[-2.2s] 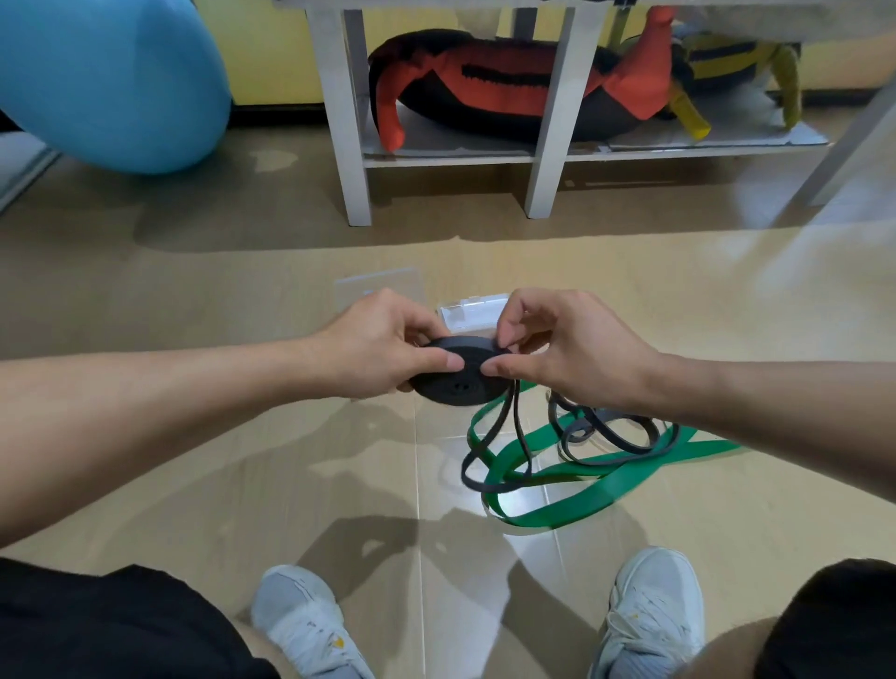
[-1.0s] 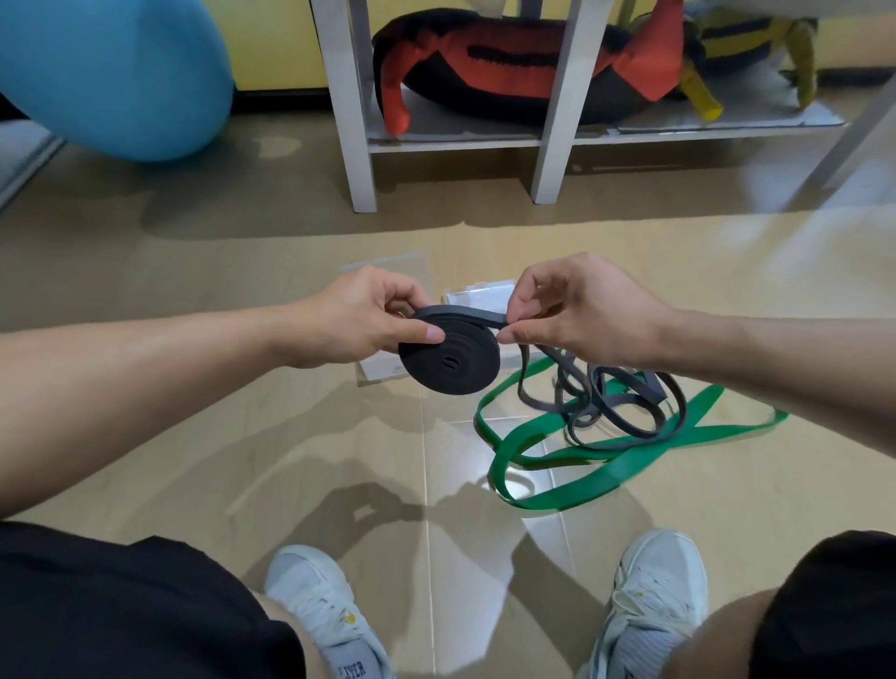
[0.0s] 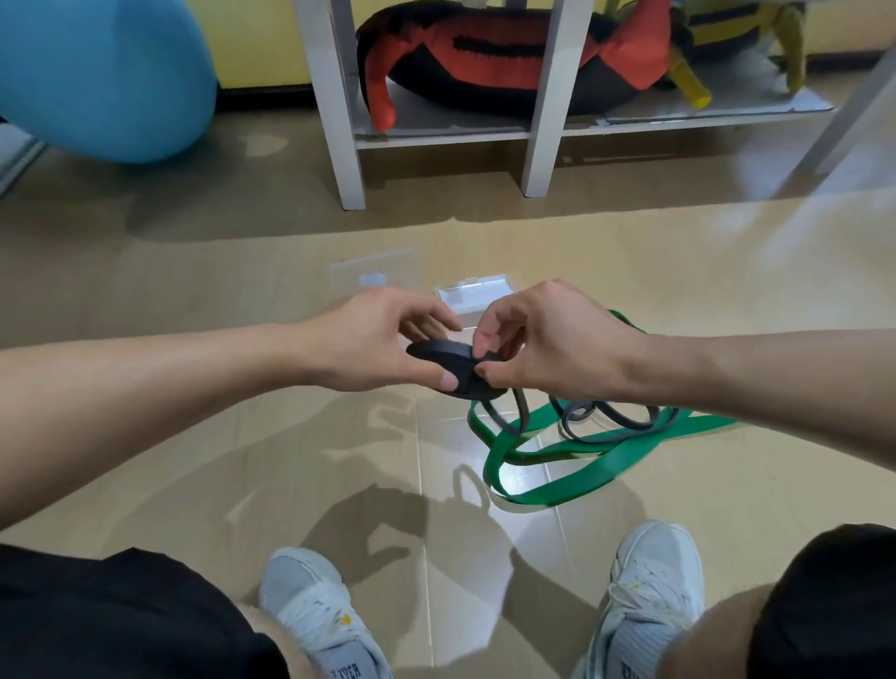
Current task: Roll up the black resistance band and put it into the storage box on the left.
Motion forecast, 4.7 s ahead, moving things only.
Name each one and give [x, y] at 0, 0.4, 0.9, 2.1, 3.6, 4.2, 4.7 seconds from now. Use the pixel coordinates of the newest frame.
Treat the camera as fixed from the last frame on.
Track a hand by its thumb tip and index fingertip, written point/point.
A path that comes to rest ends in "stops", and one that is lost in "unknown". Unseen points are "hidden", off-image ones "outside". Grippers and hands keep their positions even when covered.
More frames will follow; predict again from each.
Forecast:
black resistance band: [459, 370] [460, 383] [451, 390] [451, 375] [436, 357] [452, 405] [454, 377]
left hand: [454, 376]/[455, 339] [446, 359]/[440, 357] [457, 371]/[450, 366] [441, 354]/[433, 353] [430, 339]/[432, 337] [457, 355]/[454, 370] [446, 310]/[465, 339]
right hand: [483, 370]/[484, 360] [476, 365]/[484, 344] [469, 370]/[495, 340] [482, 361]/[499, 336] [496, 347]/[484, 314] [470, 369]/[454, 339] [465, 354]/[464, 302]

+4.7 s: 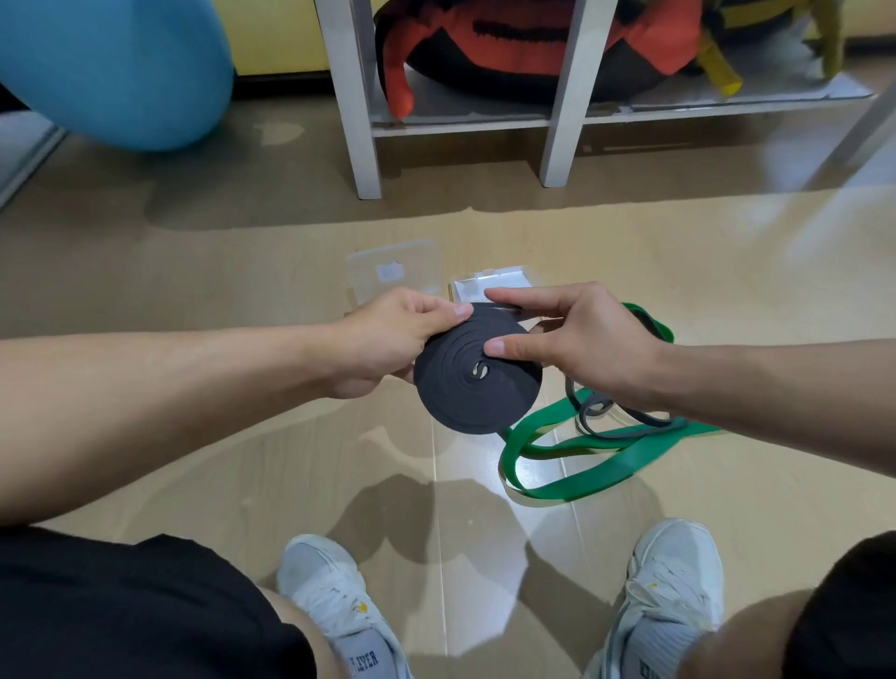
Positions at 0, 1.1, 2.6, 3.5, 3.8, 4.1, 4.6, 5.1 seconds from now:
black resistance band: [477, 370] [439, 331] [418, 377] [426, 381] stops
clear plastic storage box with hinged lid: [396, 284] [398, 314] [413, 335] [424, 342] [423, 343] [427, 346] stops
left hand: [470, 301]/[488, 331] [402, 376]/[396, 387] [418, 406]/[374, 339] [421, 402]/[394, 360] [420, 402]/[395, 363] [416, 395]/[396, 364] [419, 396]/[391, 365] [421, 406]/[398, 369]
right hand: [490, 346]/[488, 293] [436, 312]/[447, 294] [421, 397]/[427, 372] [431, 402]/[431, 373] [427, 406]/[428, 375] [427, 394]/[429, 364] [431, 402]/[438, 372] [440, 402]/[447, 382]

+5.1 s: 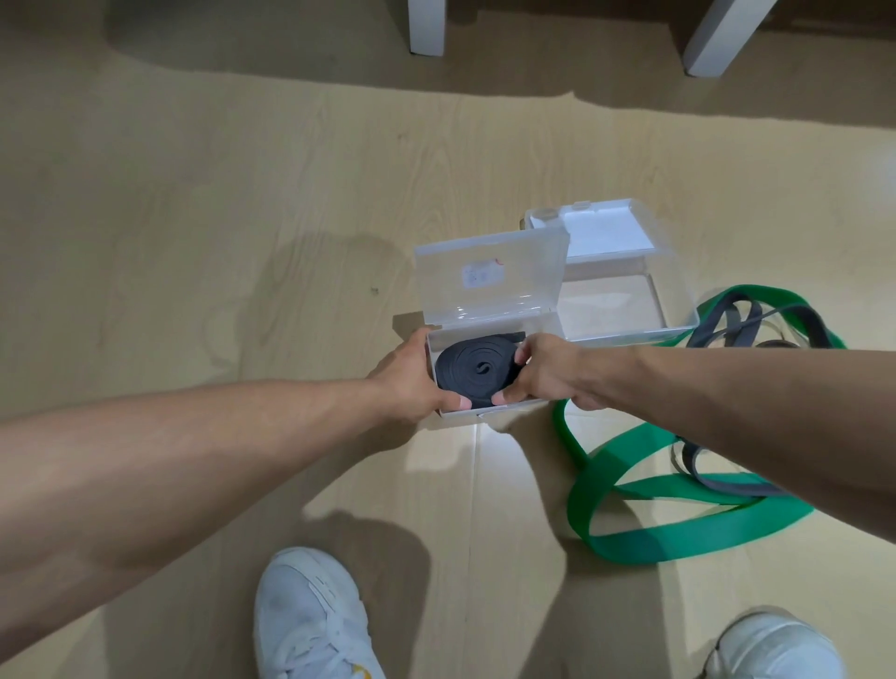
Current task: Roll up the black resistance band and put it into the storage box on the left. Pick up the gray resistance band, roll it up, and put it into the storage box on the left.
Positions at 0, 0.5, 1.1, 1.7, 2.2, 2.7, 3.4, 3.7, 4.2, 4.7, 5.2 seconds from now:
black resistance band: [477, 368] [477, 367] [476, 364] [496, 360] [486, 332] [468, 342] stops
gray resistance band: [749, 330] [749, 330] [749, 330] [749, 330] [749, 330] [744, 402] [885, 420] [686, 446] [688, 380] [647, 455] [701, 463]
left hand: [468, 402]/[440, 335] [465, 403]/[436, 335] [462, 402]/[424, 334] [488, 383]/[478, 365] [473, 370]/[491, 374] [642, 456]/[649, 403] outside unknown
right hand: [496, 403]/[510, 375] [500, 404]/[513, 360] [503, 393]/[514, 356] [556, 341]/[541, 330] [666, 425]/[656, 402] [765, 435]/[768, 401] unknown

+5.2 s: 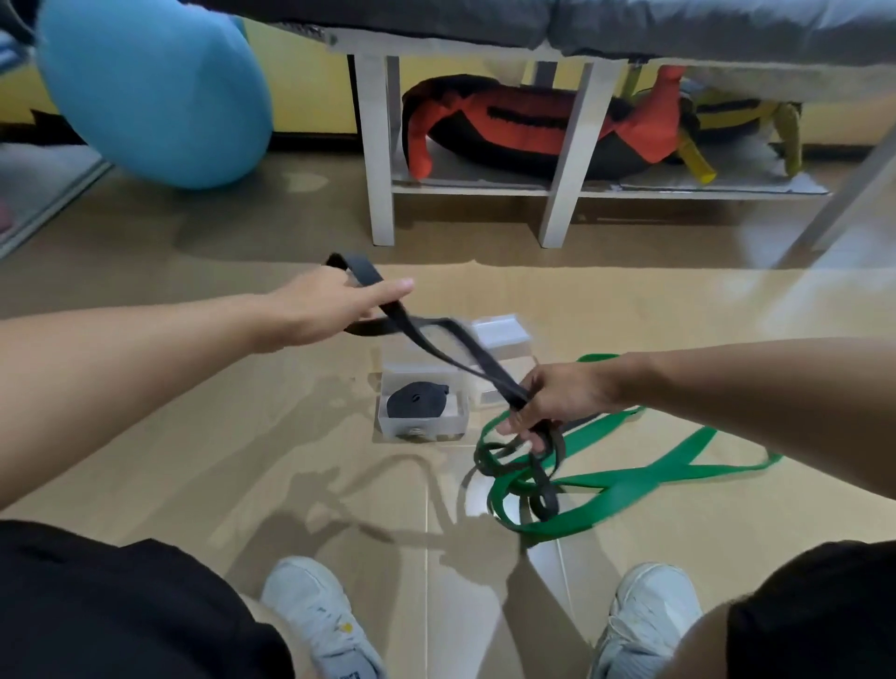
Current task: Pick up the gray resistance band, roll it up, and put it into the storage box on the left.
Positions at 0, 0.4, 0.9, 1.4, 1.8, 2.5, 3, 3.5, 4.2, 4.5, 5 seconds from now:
gray resistance band: [515, 399] [565, 330] [605, 263] [716, 217] [621, 379] [566, 467] [577, 461] [580, 456] [549, 423] [549, 413] [535, 464]
left hand: [415, 281]/[387, 323] [359, 392]/[328, 332] [389, 212]/[389, 250] [492, 357]/[480, 344] [493, 383]/[474, 384] [490, 383]/[486, 361] [483, 343]/[483, 333] [483, 328]/[497, 309] [408, 399]/[410, 406] [434, 413]/[419, 407] [450, 427]/[452, 395]
right hand: [498, 431]/[528, 442] [546, 344]/[559, 345] [653, 293]/[653, 309] [821, 182]/[831, 133] [785, 349]/[788, 344] [490, 434]/[482, 400] [482, 403]/[495, 390] [517, 449]/[495, 421] [561, 461]/[565, 438] [551, 457]/[562, 433] [492, 439]/[507, 422]

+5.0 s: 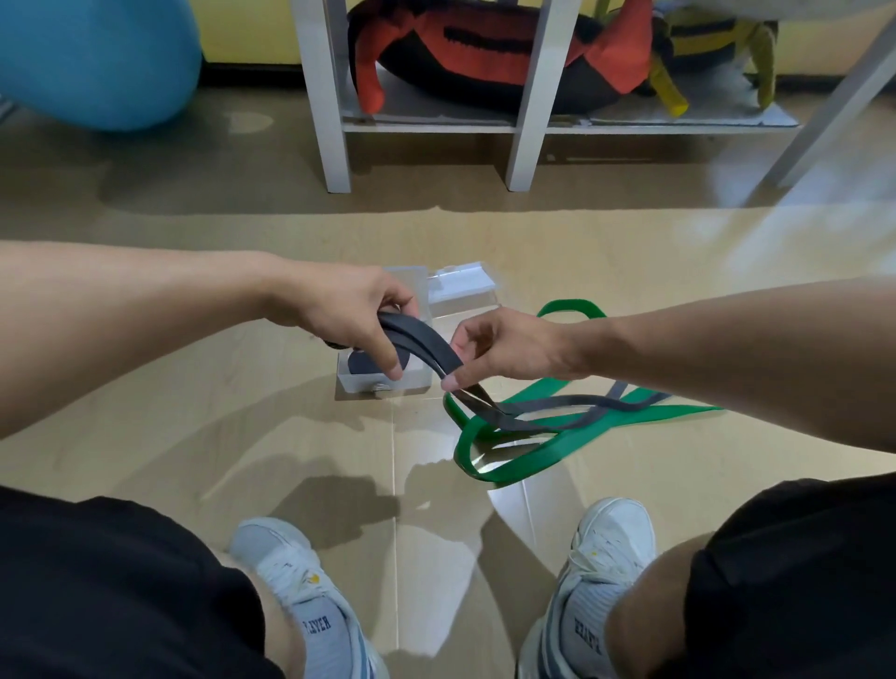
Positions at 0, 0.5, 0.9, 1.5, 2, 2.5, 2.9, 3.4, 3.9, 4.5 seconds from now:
gray resistance band: [493, 412] [495, 418] [506, 375] [488, 363] [494, 309] [572, 313] [555, 342] [494, 470] [479, 452] [487, 425]
left hand: [398, 379]/[400, 345] [403, 372]/[403, 347] [356, 304]/[365, 307] [404, 383]/[413, 327] [405, 371]/[391, 370] [383, 294]/[396, 291] [340, 310]/[353, 308] [428, 311]/[428, 286] [430, 290]/[426, 290] [414, 282]/[416, 284]
right hand: [445, 390]/[462, 371] [448, 401]/[453, 384] [511, 426]/[501, 412] [482, 380]/[504, 373] [485, 324]/[494, 334] [566, 334]/[586, 352] [549, 366]/[568, 378] [412, 393]/[413, 321] [425, 328]/[421, 333] [420, 328]/[436, 292]

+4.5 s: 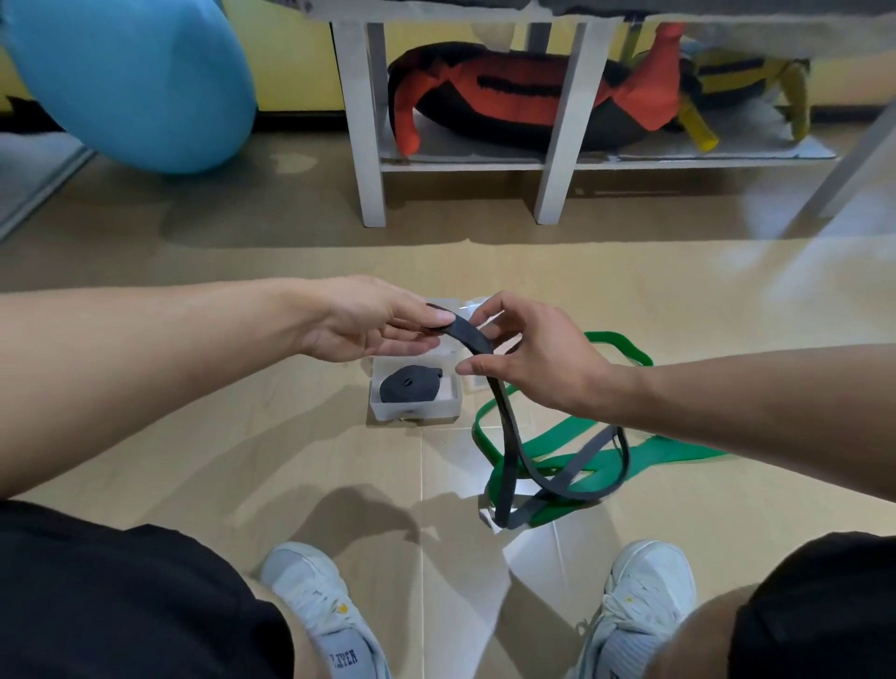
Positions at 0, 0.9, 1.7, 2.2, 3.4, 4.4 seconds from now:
gray resistance band: [521, 462] [536, 446] [523, 451] [520, 453] [526, 439] [536, 423]
left hand: [452, 322]/[453, 322] [448, 273]/[453, 289] [479, 303]/[470, 324] [483, 320]/[461, 342] [464, 289]/[487, 314] [463, 273]/[484, 311]
right hand: [456, 364]/[471, 330] [457, 305]/[453, 281] [448, 327]/[458, 272] [458, 336]/[446, 264] [433, 321]/[444, 220] [442, 312]/[452, 289]

